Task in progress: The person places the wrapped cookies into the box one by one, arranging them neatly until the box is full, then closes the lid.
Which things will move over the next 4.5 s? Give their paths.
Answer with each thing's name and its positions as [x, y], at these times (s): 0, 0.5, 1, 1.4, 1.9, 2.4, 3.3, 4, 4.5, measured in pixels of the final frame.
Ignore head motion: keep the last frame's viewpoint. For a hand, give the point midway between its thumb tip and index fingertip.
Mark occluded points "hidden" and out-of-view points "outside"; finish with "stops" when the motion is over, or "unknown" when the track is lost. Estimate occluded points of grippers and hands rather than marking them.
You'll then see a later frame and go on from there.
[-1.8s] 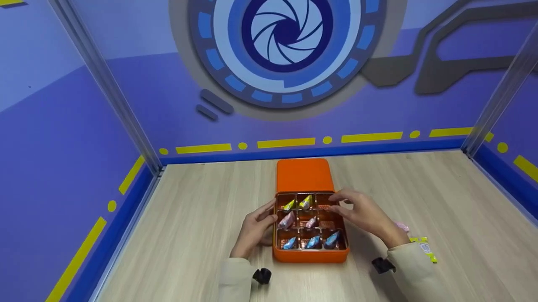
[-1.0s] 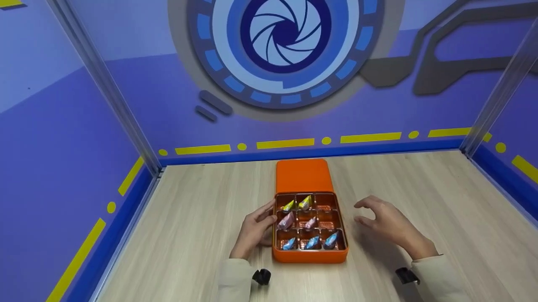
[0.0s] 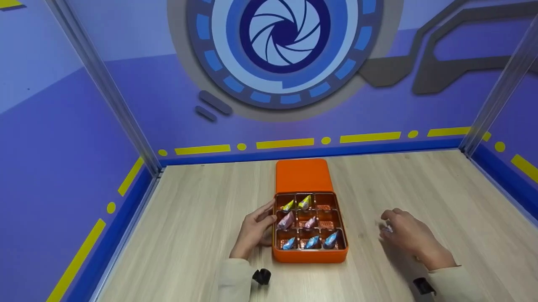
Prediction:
pink wrapped cookie: [388, 227] [387, 228] [389, 224] [386, 221] [382, 222] [383, 221] [380, 221] [363, 211] [352, 208]
right hand: [384, 229] [388, 234] [387, 227] [386, 224] [379, 220] [382, 223] [376, 223] [363, 215] [352, 214]

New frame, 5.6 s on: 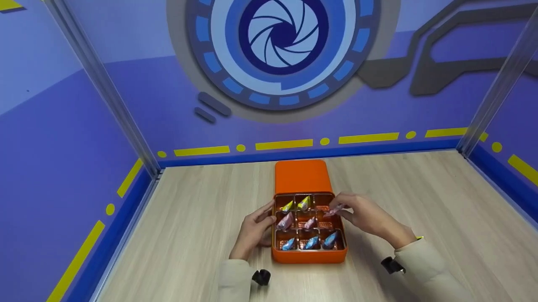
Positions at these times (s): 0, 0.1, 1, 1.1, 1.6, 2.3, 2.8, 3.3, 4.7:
pink wrapped cookie: [334, 211] [334, 211] [331, 213] [332, 213] [330, 215] [328, 219] stops
right hand: [336, 215] [334, 215] [331, 218] [331, 218] [329, 220] [328, 223] [327, 222] [328, 220] [375, 221]

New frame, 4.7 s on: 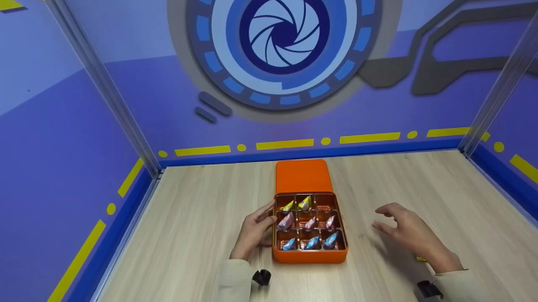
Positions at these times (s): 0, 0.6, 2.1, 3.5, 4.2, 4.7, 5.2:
yellow wrapped cookie: [421, 258] [421, 258] [409, 231] [400, 219] [385, 209] [374, 206] [364, 201]
right hand: [376, 221] [404, 231] [411, 233] [400, 221] [385, 212] [375, 209] [364, 206]

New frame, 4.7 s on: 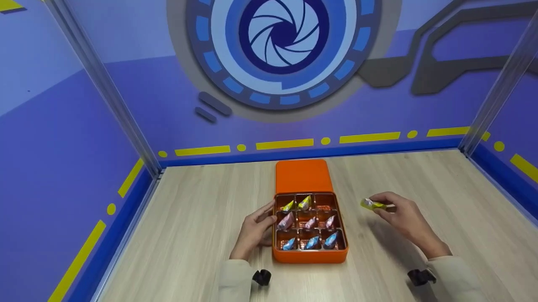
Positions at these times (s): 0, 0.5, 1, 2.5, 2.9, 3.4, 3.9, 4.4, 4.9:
yellow wrapped cookie: [373, 205] [364, 200] [355, 194] [327, 198] [326, 200] [327, 201] [327, 201] [324, 203] [323, 203]
right hand: [375, 208] [364, 205] [356, 199] [329, 202] stops

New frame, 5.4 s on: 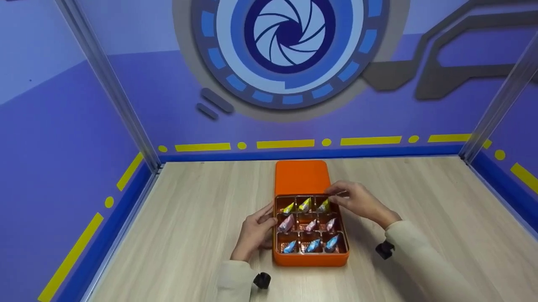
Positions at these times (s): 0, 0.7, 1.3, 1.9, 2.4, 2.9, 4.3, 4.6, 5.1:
orange box lid: [302, 178] [302, 178] [302, 178] [302, 177] [302, 176] [302, 168] [309, 185] [310, 198] [311, 216]
left hand: [279, 212] [278, 186] [281, 181] [285, 187] [285, 187] [283, 176] [281, 186] [282, 198] [283, 216]
right hand: [330, 199] [331, 180] [326, 178] [320, 184] [321, 183] [324, 172] [336, 188] [339, 200] [340, 216]

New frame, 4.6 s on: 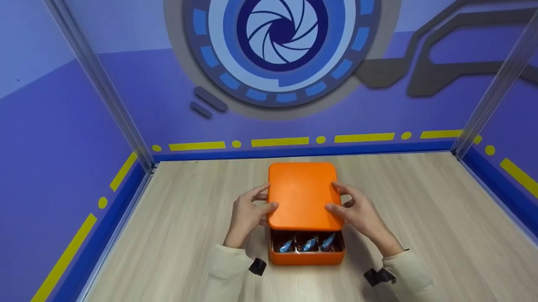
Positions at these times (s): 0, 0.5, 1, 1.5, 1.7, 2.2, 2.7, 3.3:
orange box lid: [304, 195] [306, 213] [305, 217] stops
left hand: [277, 196] [278, 214] [279, 219] [280, 222] [280, 223] [280, 208] [281, 204] [285, 207]
right hand: [333, 197] [334, 213] [334, 218] [333, 221] [331, 220] [328, 207] [327, 201] [323, 204]

